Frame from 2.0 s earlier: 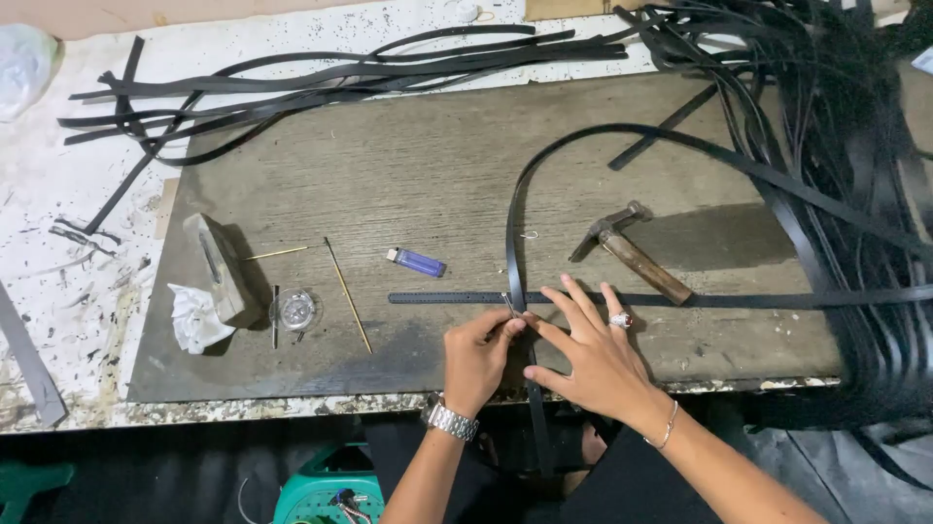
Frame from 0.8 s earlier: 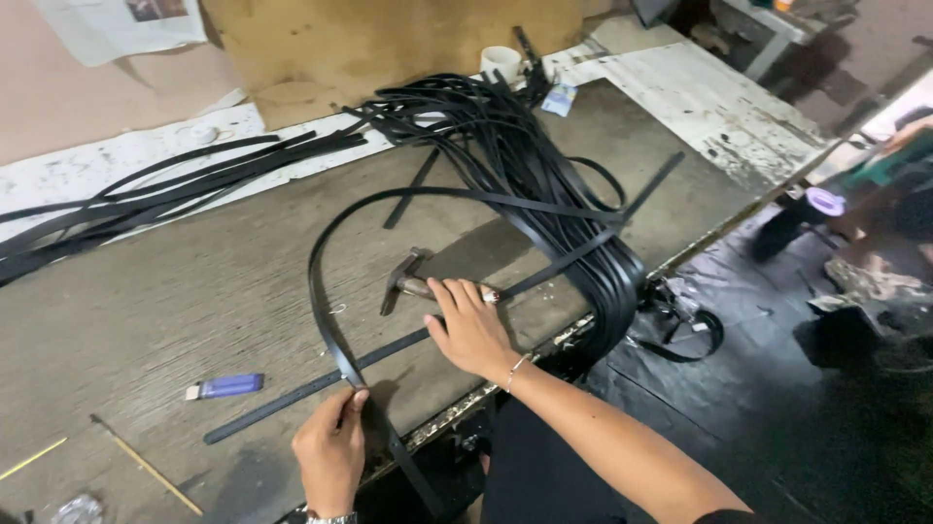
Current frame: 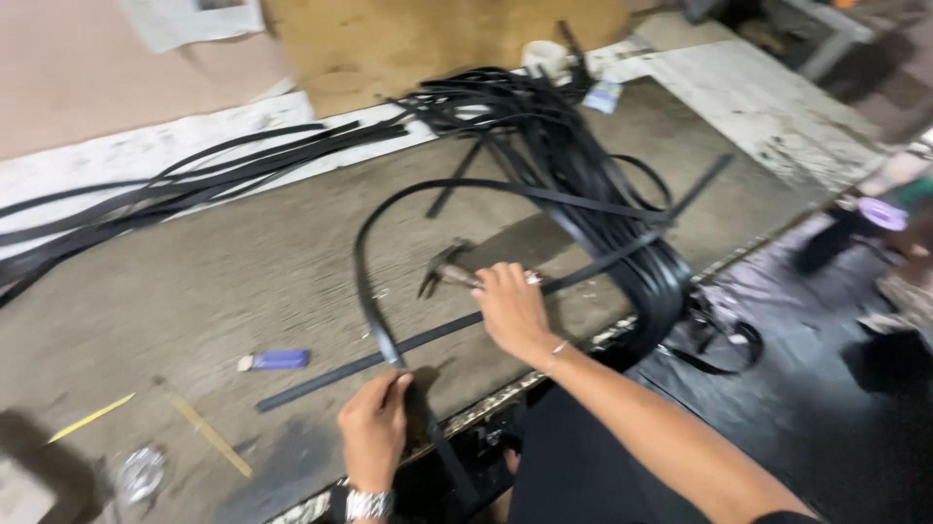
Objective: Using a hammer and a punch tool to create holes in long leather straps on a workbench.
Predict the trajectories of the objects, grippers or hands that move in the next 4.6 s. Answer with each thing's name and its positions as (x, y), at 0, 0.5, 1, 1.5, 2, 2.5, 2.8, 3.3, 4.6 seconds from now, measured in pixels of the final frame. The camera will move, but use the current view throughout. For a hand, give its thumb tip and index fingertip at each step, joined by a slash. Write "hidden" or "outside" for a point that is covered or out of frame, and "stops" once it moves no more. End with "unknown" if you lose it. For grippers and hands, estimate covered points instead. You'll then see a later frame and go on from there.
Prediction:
wooden-handled hammer: (468, 278) (426, 347) (433, 353) (439, 351) (470, 281) stops
thin metal hole punch: (398, 370) (400, 371) (403, 373) (405, 376) (401, 370) (368, 363) (372, 363) (376, 364) (395, 366)
long black leather strap: (464, 182) (443, 186) (440, 188) (439, 188) (441, 185) (434, 185) stops
left hand: (408, 380)/(405, 376) (405, 377)/(405, 378) (407, 381)/(405, 379) (409, 380)/(409, 379) (410, 378)/(407, 377) (381, 366)/(383, 368) (387, 367)/(387, 365) (388, 367)/(388, 363) (401, 373)/(400, 375)
right hand: (475, 292)/(479, 275) (447, 370)/(446, 343) (457, 378)/(449, 341) (462, 377)/(450, 342) (482, 305)/(469, 282) (413, 408)/(404, 373) (413, 408)/(409, 372) (414, 408)/(410, 372) (465, 298)/(483, 291)

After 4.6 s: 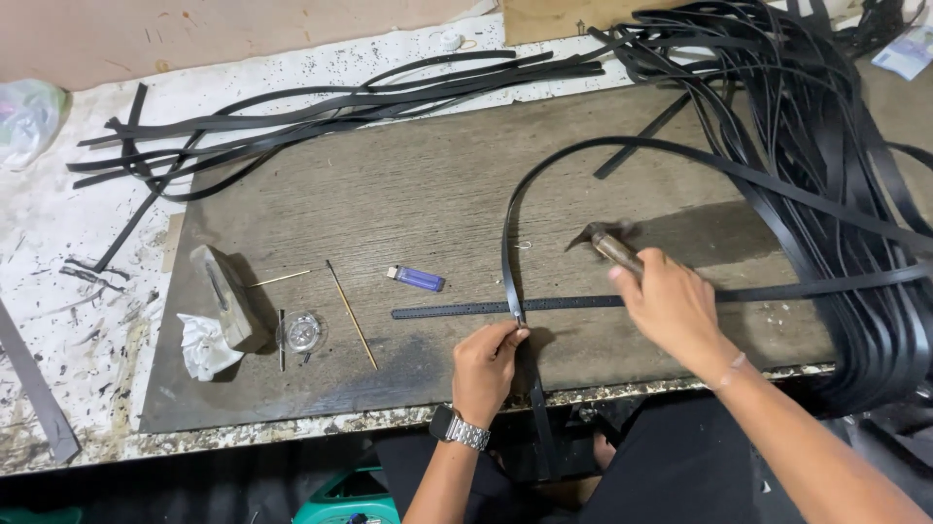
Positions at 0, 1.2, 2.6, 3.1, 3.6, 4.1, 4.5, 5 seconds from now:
wooden-handled hammer: (624, 258) (624, 260) (623, 260) (623, 260) (627, 256) (569, 310) (591, 288) (612, 263)
thin metal hole punch: (519, 322) (520, 323) (499, 312) (507, 316) (517, 322) stops
right hand: (613, 276)/(635, 274) (626, 281)/(633, 259) (522, 369)/(527, 330) (523, 368)/(535, 335) (622, 276)/(641, 263) (582, 341)/(584, 318) (588, 313)/(597, 291) (527, 348)/(520, 314)

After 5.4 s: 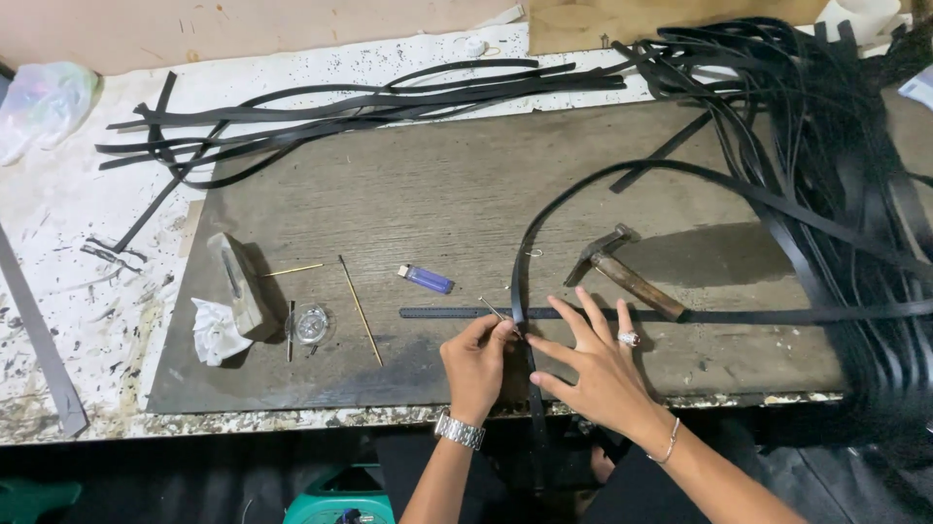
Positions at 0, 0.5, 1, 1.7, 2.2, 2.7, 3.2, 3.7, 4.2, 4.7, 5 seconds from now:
wooden-handled hammer: (624, 275) (624, 275) (624, 275) (603, 285) (592, 327) (628, 268) stops
thin metal hole punch: (494, 311) (506, 317) (513, 320) (526, 328) (527, 327) (527, 327) (505, 315) (503, 318) (509, 319) (522, 331) (526, 331)
left hand: (509, 319)/(510, 320) (516, 328)/(515, 325) (522, 333)/(519, 328) (527, 337)/(528, 332) (526, 340)/(527, 330) (526, 339)/(527, 336) (517, 326)/(516, 328) (513, 327)/(514, 327) (518, 330)/(518, 328) (526, 338)/(526, 336) (527, 340)/(527, 338)
right hand: (530, 377)/(531, 347) (530, 376)/(535, 348) (531, 377)/(540, 349) (608, 315)/(610, 299) (596, 367)/(598, 334) (634, 290)/(644, 270) (527, 357)/(528, 319) (529, 377)/(529, 338) (530, 376)/(534, 340) (578, 318)/(581, 287) (635, 284)/(652, 270)

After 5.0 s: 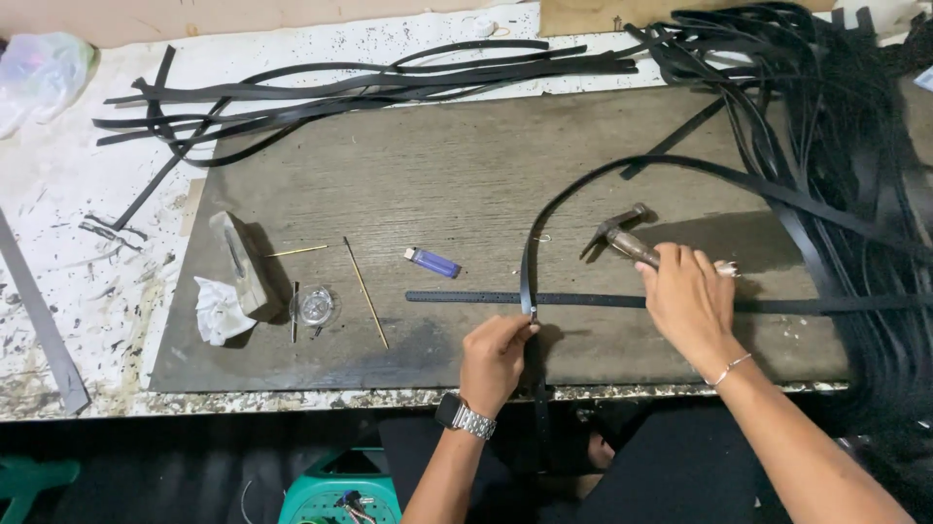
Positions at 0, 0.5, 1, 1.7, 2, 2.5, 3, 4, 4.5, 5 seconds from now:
wooden-handled hammer: (641, 252) (586, 313) (609, 293) (632, 262) (632, 262) (632, 262) (632, 263) (581, 314) (632, 262) (636, 260)
thin metal hole punch: (532, 316) (532, 319) (532, 316) (499, 300) (504, 301) (511, 303) (524, 314) (532, 321) (527, 313) (474, 294)
left hand: (533, 325)/(533, 323) (529, 329)/(534, 320) (532, 327)/(533, 322) (510, 308)/(514, 312) (517, 312)/(517, 312) (521, 314)/(520, 312) (525, 323)/(527, 321) (525, 328)/(535, 323) (529, 324)/(528, 323) (488, 303)/(484, 296)
right hand: (642, 271)/(659, 257) (596, 346)/(601, 331) (609, 322)/(616, 312) (529, 350)/(534, 321) (527, 365)/(537, 334) (529, 365)/(539, 337) (625, 288)/(656, 262) (587, 344)/(605, 358) (624, 291)/(638, 263) (523, 356)/(523, 320)

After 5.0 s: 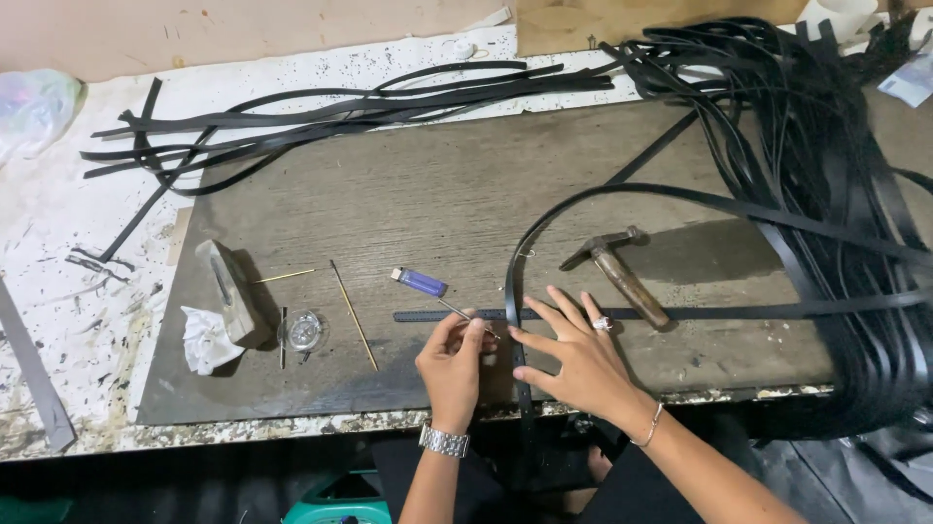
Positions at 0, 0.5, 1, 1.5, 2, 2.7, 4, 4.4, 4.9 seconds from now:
wooden-handled hammer: (621, 275) (621, 275) (621, 275) (621, 275) (621, 275) (621, 275) (590, 302) (567, 335) (586, 301)
thin metal hole punch: (464, 314) (463, 324) (470, 324) (484, 324) (491, 322) (495, 323) (511, 338) stops
long black leather strap: (644, 188) (641, 190) (644, 189) (635, 204) (633, 204) (633, 205) (623, 208) stops
left hand: (477, 323)/(474, 315) (466, 322)/(471, 314) (475, 325)/(476, 316) (494, 331)/(493, 324) (503, 332)/(501, 326) (505, 335)/(506, 332) (512, 348)/(515, 339) stops
right hand: (514, 374)/(513, 338) (522, 356)/(514, 342) (517, 386)/(508, 343) (515, 392)/(513, 342) (516, 390)/(513, 342) (517, 389)/(511, 341) (602, 330)/(599, 326) (586, 366)/(576, 337) (600, 334)/(594, 319)

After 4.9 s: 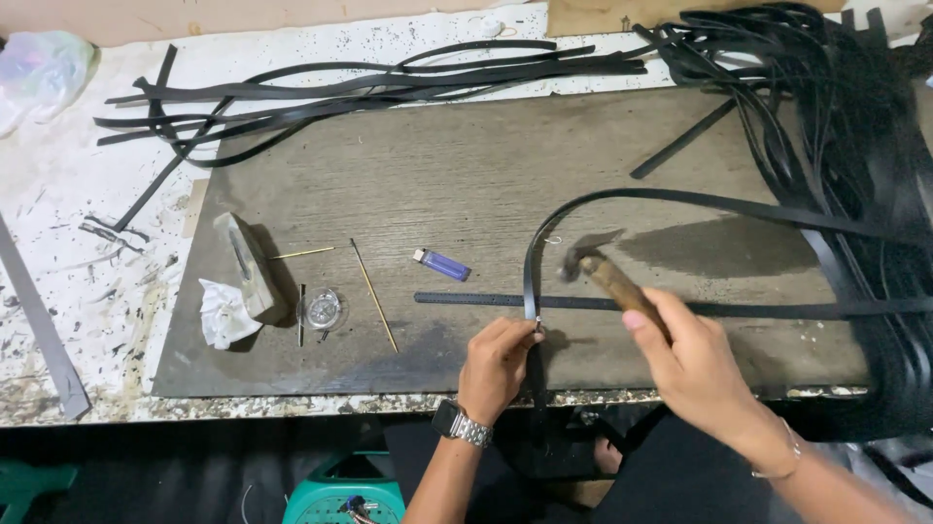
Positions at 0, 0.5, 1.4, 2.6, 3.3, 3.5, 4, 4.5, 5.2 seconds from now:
wooden-handled hammer: (618, 287) (646, 249) (646, 249) (646, 249) (646, 249) (646, 249) (646, 249) (646, 249) hidden
thin metal hole punch: (538, 326) (534, 320) (438, 285) (441, 299) (441, 299) (441, 299) (441, 299) (441, 299) hidden
long black leather strap: (662, 195) (659, 193) (645, 187) (665, 187) (708, 175) (706, 172) (696, 186) (545, 118) (342, 1)
left hand: (533, 335)/(539, 326) (536, 333)/(538, 330) (445, 310)/(437, 301) (535, 331)/(555, 326) (599, 334)/(611, 316) (594, 362)/(615, 340) (502, 157)/(587, 171) outside outside
right hand: (632, 321)/(623, 306) (602, 306)/(608, 277) (535, 351)/(535, 317) (551, 311)/(528, 301) (599, 179)/(573, 176) (598, 154)/(571, 154) (584, 217)/(552, 226) (750, 160)/(724, 150) outside

